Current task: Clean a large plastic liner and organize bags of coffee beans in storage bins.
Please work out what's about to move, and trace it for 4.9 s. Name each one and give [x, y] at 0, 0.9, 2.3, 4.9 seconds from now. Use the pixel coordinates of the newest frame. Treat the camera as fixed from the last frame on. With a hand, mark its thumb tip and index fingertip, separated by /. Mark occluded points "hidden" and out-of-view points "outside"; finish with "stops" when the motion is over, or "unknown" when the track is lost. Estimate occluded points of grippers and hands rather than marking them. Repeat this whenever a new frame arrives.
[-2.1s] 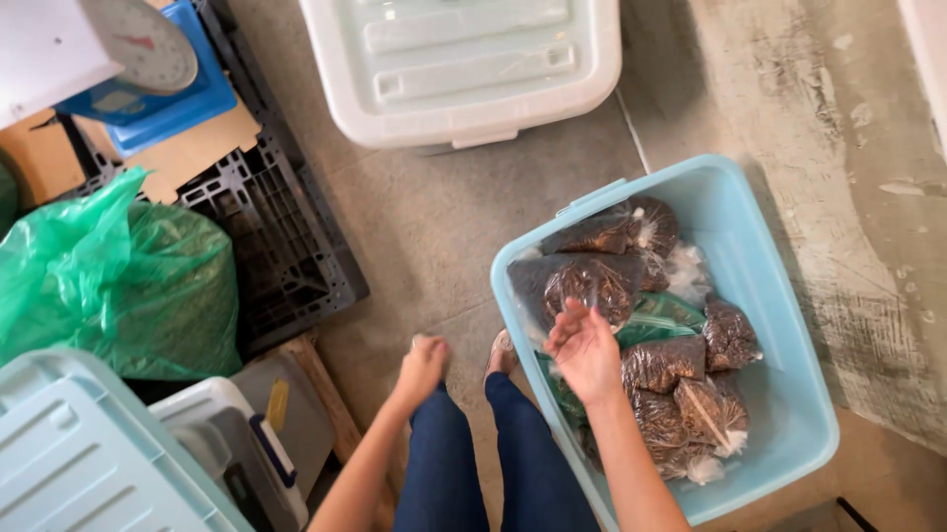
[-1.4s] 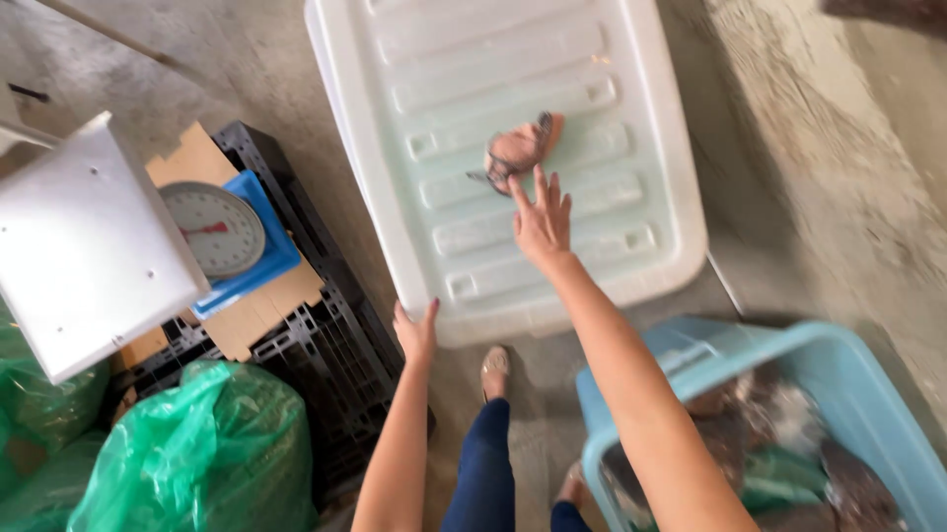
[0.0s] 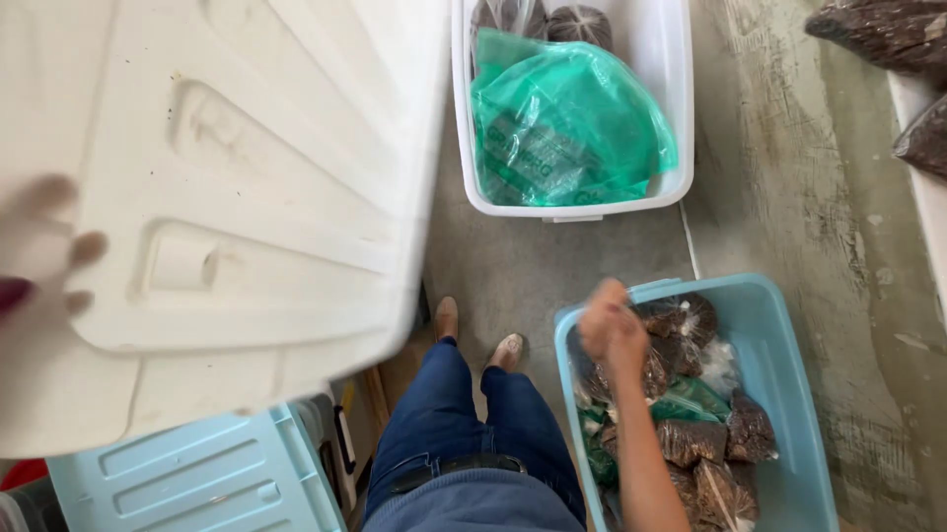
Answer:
white plastic bin lid: [222, 192] [127, 209] [628, 151] hidden
small pinkish-brown rag: [604, 313] [198, 179] [501, 139] outside
left hand: [40, 246]/[63, 211] [184, 450]/[204, 419] [397, 197]/[389, 151] unknown
right hand: [608, 307]/[611, 307] [297, 167]/[279, 168] [463, 166]/[484, 143] [647, 12]/outside

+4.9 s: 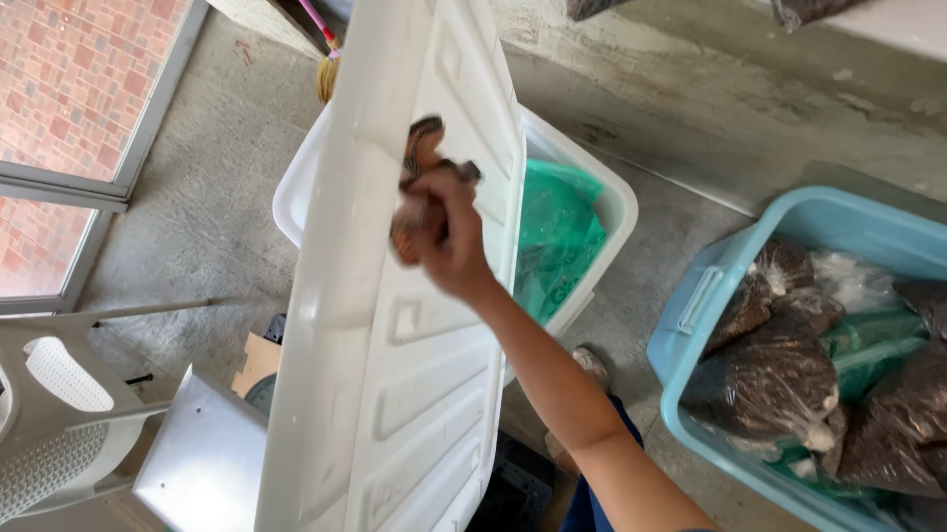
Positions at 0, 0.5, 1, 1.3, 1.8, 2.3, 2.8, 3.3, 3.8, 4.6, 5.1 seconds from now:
white plastic bin lid: hidden hidden [416, 354] [417, 361] [413, 352] [438, 357] [383, 365] [417, 227] [448, 231] [459, 225] [459, 225]
small pinkish-brown rag: [426, 177] [458, 241] [465, 300] [489, 314] [426, 495] [518, 454] [668, 469] [658, 522] [660, 507] [474, 360] [545, 394]
right hand: [416, 217]/[415, 182] [426, 297]/[431, 269] [467, 348]/[465, 304] [480, 349]/[475, 332] outside [561, 462]/[558, 461] [658, 518]/[660, 523] outside [670, 528]/[672, 528] [651, 495]/[654, 483] [756, 502]/[754, 497]

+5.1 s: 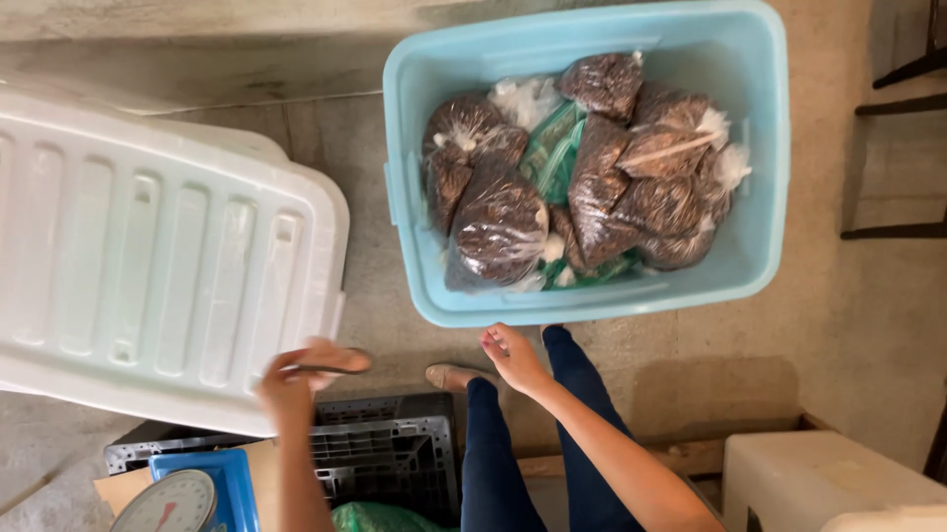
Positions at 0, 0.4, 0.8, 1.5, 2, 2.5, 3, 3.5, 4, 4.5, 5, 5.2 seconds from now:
small pinkish-brown rag: [329, 362] [525, 308] [378, 338] [238, 350] stops
large clear bag of coffee beans: [499, 226] [499, 226] [497, 226] [503, 235] [523, 266] [532, 273] [639, 212] [628, 207] [619, 209] [589, 216] [606, 205] [636, 201]
left hand: [302, 383]/[301, 352] [531, 310]/[533, 285] [364, 355]/[354, 346] [429, 335]/[396, 294] [494, 277]/[489, 261] [519, 263]/[517, 251] [604, 188]/[596, 157] [688, 207]/[652, 196] [652, 232]/[637, 216] [596, 236]/[579, 227] [616, 226]/[589, 211] [643, 232]/[611, 210]
right hand: [483, 345]/[482, 341] [537, 297]/[531, 277] [538, 265]/[545, 253] [490, 251]/[504, 262] [506, 212]/[511, 232] [584, 257]/[591, 242] [692, 209]/[710, 186] [688, 244]/[721, 211] [678, 250]/[714, 217] [639, 265]/[676, 232] [665, 237]/[689, 221] [706, 239]/[724, 228]

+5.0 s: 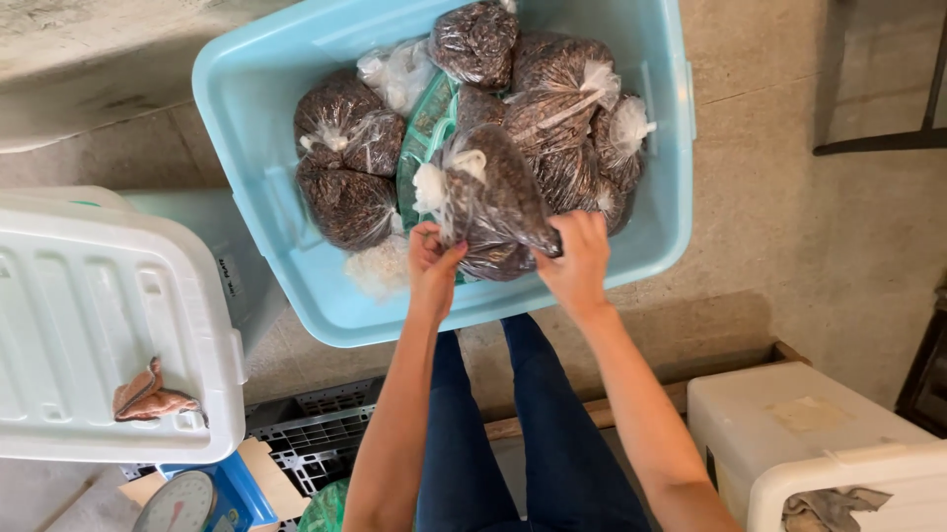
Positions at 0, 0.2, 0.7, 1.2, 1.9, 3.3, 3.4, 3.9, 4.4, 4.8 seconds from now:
large clear bag of coffee beans: [488, 195] [516, 188] [544, 182] [552, 198] [553, 182] [562, 184] [561, 182] [564, 173] [563, 175] [559, 183]
left hand: [468, 241]/[439, 227] [498, 246]/[463, 223] [528, 207]/[491, 202] [516, 204]/[497, 193] [592, 266]/[596, 242] [585, 186]/[580, 171] [579, 175]/[572, 168] [564, 189]/[563, 154] [548, 193]/[553, 178] [565, 202]/[568, 181]
right hand: [530, 243]/[546, 227] [572, 242]/[581, 234] [574, 250]/[598, 237] [624, 218]/[625, 222] [589, 191]/[600, 151] [605, 133]/[603, 140] [609, 134]/[610, 132] [588, 195]/[589, 190] [555, 202]/[560, 187] [561, 204]/[570, 199]

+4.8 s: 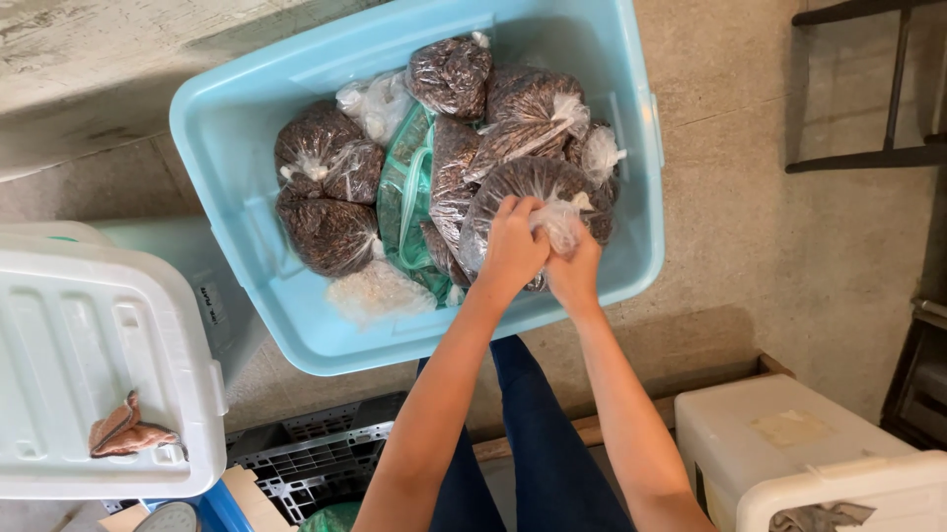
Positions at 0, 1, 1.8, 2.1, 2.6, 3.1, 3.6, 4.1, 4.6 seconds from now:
large clear bag of coffee beans: [533, 211] [536, 213] [539, 220] [539, 220] [539, 217] [545, 221] [552, 224] [557, 224] [560, 227]
left hand: [539, 230]/[541, 210] [560, 258]/[569, 220] [531, 216]/[526, 219] [523, 201]/[512, 205] [518, 194]/[520, 207] [623, 351]/[610, 307] [540, 295]/[532, 302] [611, 296]/[572, 287] [610, 301]/[568, 289]
right hand: [536, 233]/[544, 227] [556, 224]/[579, 199] [580, 183]/[598, 151] [554, 175]/[554, 182] [586, 154]/[578, 175] [617, 277]/[610, 273] [630, 292]/[624, 289] [627, 277]/[615, 280] [635, 279]/[626, 282]

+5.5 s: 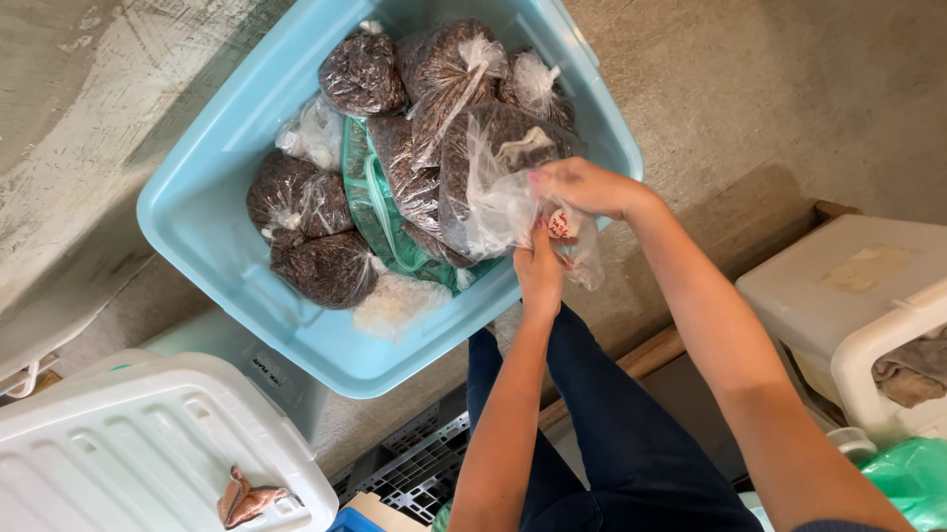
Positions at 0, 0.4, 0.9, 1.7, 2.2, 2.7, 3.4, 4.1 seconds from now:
large clear bag of coffee beans: [507, 180] [510, 178] [508, 181] [512, 181] [520, 179] [522, 237] [488, 211] [489, 189]
left hand: [542, 220]/[557, 232] [539, 222]/[553, 231] [554, 221]/[569, 224] [527, 223]/[532, 229] [438, 207]/[452, 211] [382, 297]/[409, 306] [435, 233]/[446, 238] [460, 241]/[468, 237]
right hand: [538, 182]/[527, 195] [571, 199]/[564, 192] [564, 190]/[554, 184] [566, 172]/[560, 174] [637, 175]/[662, 100] [714, 189]/[703, 212] [603, 166]/[633, 133] [525, 158]/[534, 167]

